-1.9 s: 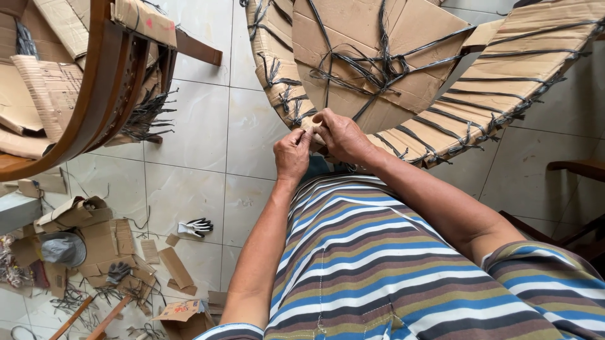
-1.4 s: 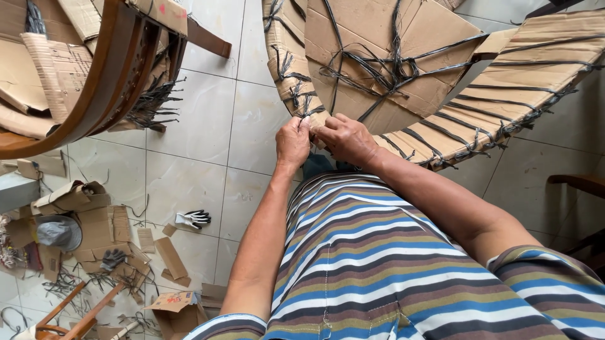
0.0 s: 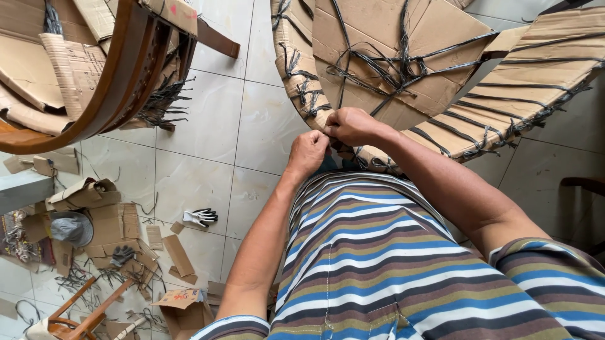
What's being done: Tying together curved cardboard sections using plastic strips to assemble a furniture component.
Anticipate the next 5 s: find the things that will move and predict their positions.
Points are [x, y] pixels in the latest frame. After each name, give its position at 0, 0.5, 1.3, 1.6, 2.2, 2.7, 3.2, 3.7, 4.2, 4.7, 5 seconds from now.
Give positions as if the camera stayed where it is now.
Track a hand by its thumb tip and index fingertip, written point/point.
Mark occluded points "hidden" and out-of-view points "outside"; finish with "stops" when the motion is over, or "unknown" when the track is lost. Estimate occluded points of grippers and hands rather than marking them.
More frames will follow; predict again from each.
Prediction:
black plastic strip: [329, 135] [331, 137] [341, 125] [334, 127] [324, 123] [319, 121] [317, 125] [322, 124] [325, 132] stops
left hand: [328, 139]/[328, 146] [331, 130]/[331, 143] [329, 122]/[335, 129] [337, 127]/[336, 126] [332, 128]/[332, 130] [316, 120]/[312, 119] [323, 131]/[312, 117] [322, 133]/[317, 124] [326, 135]/[323, 131] [323, 136]/[321, 137] [318, 137]/[313, 135]
right hand: [327, 132]/[328, 134] [325, 131]/[325, 134] [363, 118]/[365, 119] [336, 121]/[338, 121] [326, 120]/[324, 119] [326, 127]/[327, 126] [326, 123]/[324, 121] [330, 127]/[332, 126] [327, 130]/[329, 135] [328, 126]/[330, 127] [343, 118]/[343, 118]

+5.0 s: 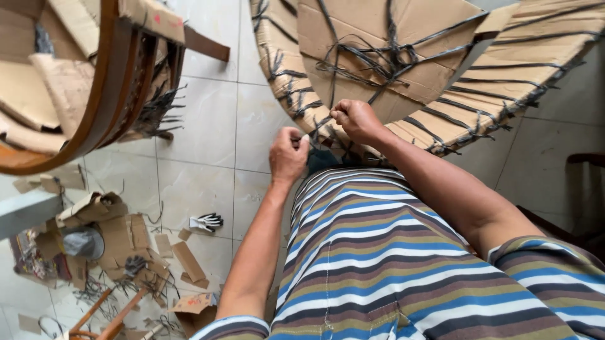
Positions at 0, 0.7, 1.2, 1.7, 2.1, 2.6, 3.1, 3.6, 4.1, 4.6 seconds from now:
black plastic strip: [350, 64] [350, 64] [355, 58] [348, 51] [299, 122] [193, 165] [225, 118] outside [308, 26] [306, 54]
left hand: [308, 135]/[302, 133] [291, 91]/[262, 87] [294, 85]/[266, 81] [295, 86]/[264, 82] [301, 128]/[307, 107] [190, 151]/[196, 147] [179, 99]/[192, 103] [213, 40]/[224, 49] [250, 79]/[253, 82] [262, 74]/[265, 78]
right hand: [331, 114]/[332, 114] [405, 93]/[403, 96] [387, 82]/[389, 87] [355, 90]/[357, 97] [307, 124]/[316, 131] [205, 179]/[201, 163] [271, 132]/[264, 136] [385, 20]/[379, 25] [310, 55]/[309, 61] [307, 55]/[302, 58]

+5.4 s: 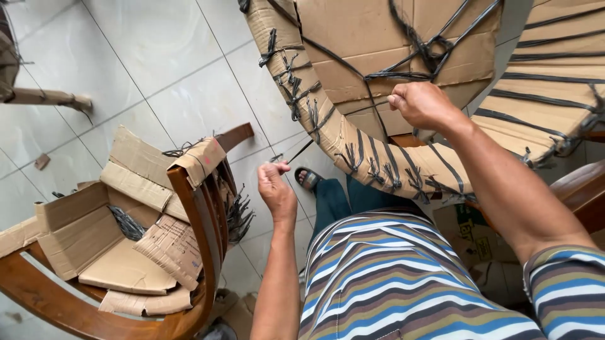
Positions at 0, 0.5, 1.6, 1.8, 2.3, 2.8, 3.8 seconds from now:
black plastic strip: [302, 150] [314, 168] [319, 167] [308, 163] [354, 160] [347, 142] [334, 144]
left hand: [263, 161]/[280, 169] [289, 176]/[284, 172] [315, 174]/[310, 176] [293, 167]/[295, 168] [370, 178]/[367, 176] [360, 119]/[358, 124] [338, 145]/[342, 144]
right hand: [392, 99]/[392, 109] [385, 141]/[385, 148] [380, 139]/[378, 148] [382, 141]/[385, 146] [352, 146]/[358, 150] [340, 156]/[343, 160] [337, 150]/[343, 149]

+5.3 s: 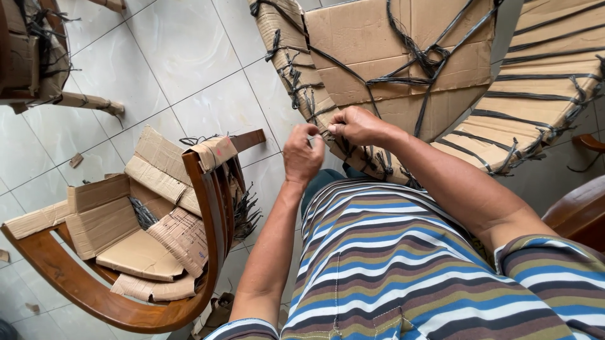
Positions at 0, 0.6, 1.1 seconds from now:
black plastic strip: [323, 130] [328, 131] [338, 123]
left hand: [314, 136]/[314, 130] [320, 139]/[319, 142] [319, 139]/[320, 147]
right hand: [329, 131]/[332, 136] [333, 121]/[334, 123] [357, 115]/[360, 123]

